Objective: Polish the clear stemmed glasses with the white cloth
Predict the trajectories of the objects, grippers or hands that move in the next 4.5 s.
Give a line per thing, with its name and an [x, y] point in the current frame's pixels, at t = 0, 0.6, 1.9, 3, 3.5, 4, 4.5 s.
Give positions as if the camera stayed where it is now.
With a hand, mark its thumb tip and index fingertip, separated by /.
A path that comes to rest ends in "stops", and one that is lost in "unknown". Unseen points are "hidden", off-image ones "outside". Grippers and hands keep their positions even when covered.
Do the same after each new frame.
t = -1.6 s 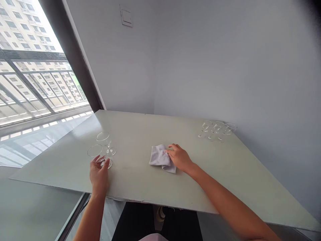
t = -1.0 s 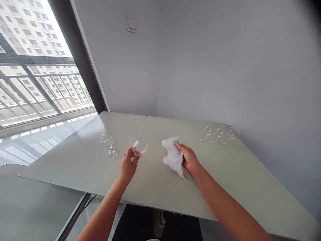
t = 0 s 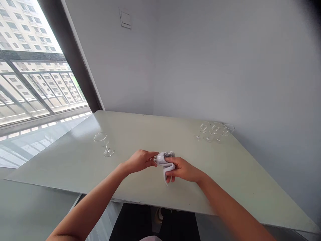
white cloth: [166, 163] [168, 164] [170, 162] [171, 151] [168, 156] [166, 167] [172, 161]
clear stemmed glass: [160, 159] [159, 163] [161, 164] [166, 151] [168, 146] [164, 150] [158, 146]
left hand: [157, 163]/[160, 157] [158, 165]/[159, 166] [158, 167]/[160, 164] [162, 163]/[161, 147] [164, 157]/[160, 145] [168, 152]/[166, 145] [159, 143]/[160, 146]
right hand: [168, 174]/[160, 163] [169, 177]/[168, 177] [172, 169]/[164, 171] [179, 141]/[172, 146] [168, 154]/[163, 153] [169, 156]/[165, 154] [176, 168]/[171, 162]

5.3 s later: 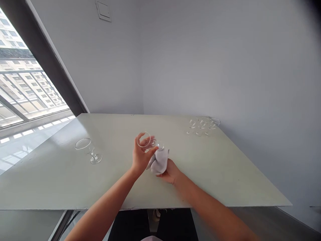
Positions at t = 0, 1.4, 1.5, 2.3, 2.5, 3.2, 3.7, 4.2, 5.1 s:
white cloth: [159, 161] [159, 161] [159, 161] [157, 154] [159, 163] [157, 165] [166, 154] [157, 160] [155, 157]
clear stemmed glass: [148, 143] [183, 127] stops
clear stemmed glass: [88, 150] [88, 150] [88, 150] [88, 150] [88, 150] [101, 148] [152, 143] [153, 146] [154, 149]
left hand: [157, 147]/[146, 135] [157, 153]/[155, 145] [156, 152]/[154, 144] [172, 186]/[178, 185] [150, 177]/[150, 170] [108, 149]/[106, 146] [147, 147]/[148, 145] [146, 149]/[149, 149] [148, 150]/[153, 145]
right hand: [158, 155]/[155, 159] [180, 132]/[180, 131] [180, 133]/[180, 131] [162, 148]/[158, 158] [163, 146]/[156, 153] [160, 151]/[160, 151] [170, 143]/[171, 138] [160, 152]/[157, 143] [158, 153]/[155, 154]

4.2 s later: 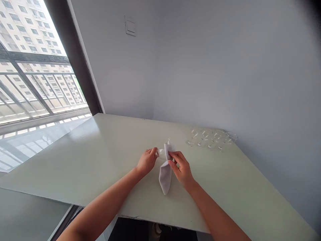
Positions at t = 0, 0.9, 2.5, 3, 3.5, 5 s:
white cloth: [166, 169] [164, 166] [179, 172] [184, 172] [174, 156] [165, 146]
clear stemmed glass: [162, 153] [164, 157] [173, 151] [178, 151] [167, 146] [164, 136]
left hand: [155, 156]/[158, 156] [157, 157]/[163, 153] [174, 234]/[183, 226] outside unknown
right hand: [170, 162]/[168, 152] [167, 162]/[164, 163] [191, 159]/[187, 162] [194, 160]/[190, 162] [177, 154]/[176, 158] [171, 140]/[170, 143]

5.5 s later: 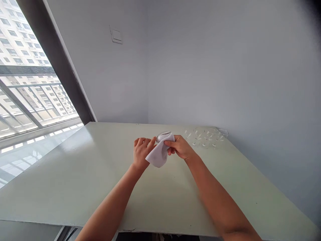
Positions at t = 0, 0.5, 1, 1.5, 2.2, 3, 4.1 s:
white cloth: [160, 151] [159, 152] [162, 150] [168, 154] [169, 156] [168, 154] [164, 142]
clear stemmed glass: [159, 140] [159, 141] [159, 141] [157, 156] [158, 162] [163, 157] [161, 140]
left hand: [156, 144]/[156, 139] [157, 146]/[157, 140] [155, 146]/[156, 141] [155, 155]/[158, 165] [158, 165]/[161, 167] [161, 162]/[162, 162] [154, 139]/[157, 133]
right hand: [165, 143]/[164, 144] [164, 146]/[164, 148] [163, 146]/[163, 146] [175, 158]/[169, 163] [171, 157]/[163, 154] [167, 151]/[164, 155] [170, 140]/[169, 138]

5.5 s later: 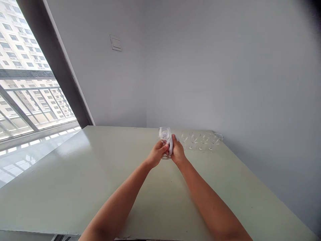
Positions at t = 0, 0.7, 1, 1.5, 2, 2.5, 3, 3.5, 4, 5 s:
white cloth: [169, 145] [168, 148] [169, 149] [160, 150] [163, 159] [164, 152] [168, 148] [166, 152] [161, 149] [169, 178]
clear stemmed glass: [165, 140] [167, 138] [168, 134] [156, 139] [158, 138] [158, 136] [154, 133] [156, 139] [144, 135] [170, 137]
left hand: [168, 144]/[169, 146] [164, 150]/[165, 144] [163, 139]/[159, 133] [164, 142]/[158, 137] [163, 142]/[163, 136] [164, 142]/[163, 137] [161, 141]/[160, 139] [162, 143]/[161, 143] [153, 134]/[153, 137] [174, 142]/[171, 141]
right hand: [173, 135]/[168, 140] [165, 140]/[163, 141] [169, 138]/[166, 140] [157, 151]/[157, 152] [163, 151]/[157, 152] [160, 152]/[158, 150] [166, 140]/[164, 141] [166, 139]/[166, 146] [159, 149]/[159, 144] [166, 174]/[167, 174]

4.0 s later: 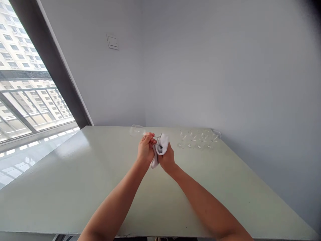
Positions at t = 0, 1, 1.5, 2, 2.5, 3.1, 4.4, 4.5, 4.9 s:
white cloth: [160, 148] [169, 177] [171, 177] [173, 168] [157, 139] [154, 155] [83, 173] [102, 173] [161, 183]
clear stemmed glass: [143, 134] [169, 136] [173, 137] stops
left hand: [151, 133]/[152, 136] [173, 141]/[171, 139] [175, 141]/[173, 138] [170, 155]/[169, 158] [155, 140]/[154, 138] [164, 163]/[158, 151] [93, 177]/[89, 168] [111, 179]/[108, 168] [149, 175]/[155, 169]
right hand: [158, 148]/[158, 143] [166, 172]/[167, 172] [165, 171]/[167, 171] [175, 161]/[171, 160] [188, 150]/[183, 151] [184, 152]/[180, 154] [182, 153]/[180, 153] [177, 155]/[175, 156] [151, 174]/[151, 166]

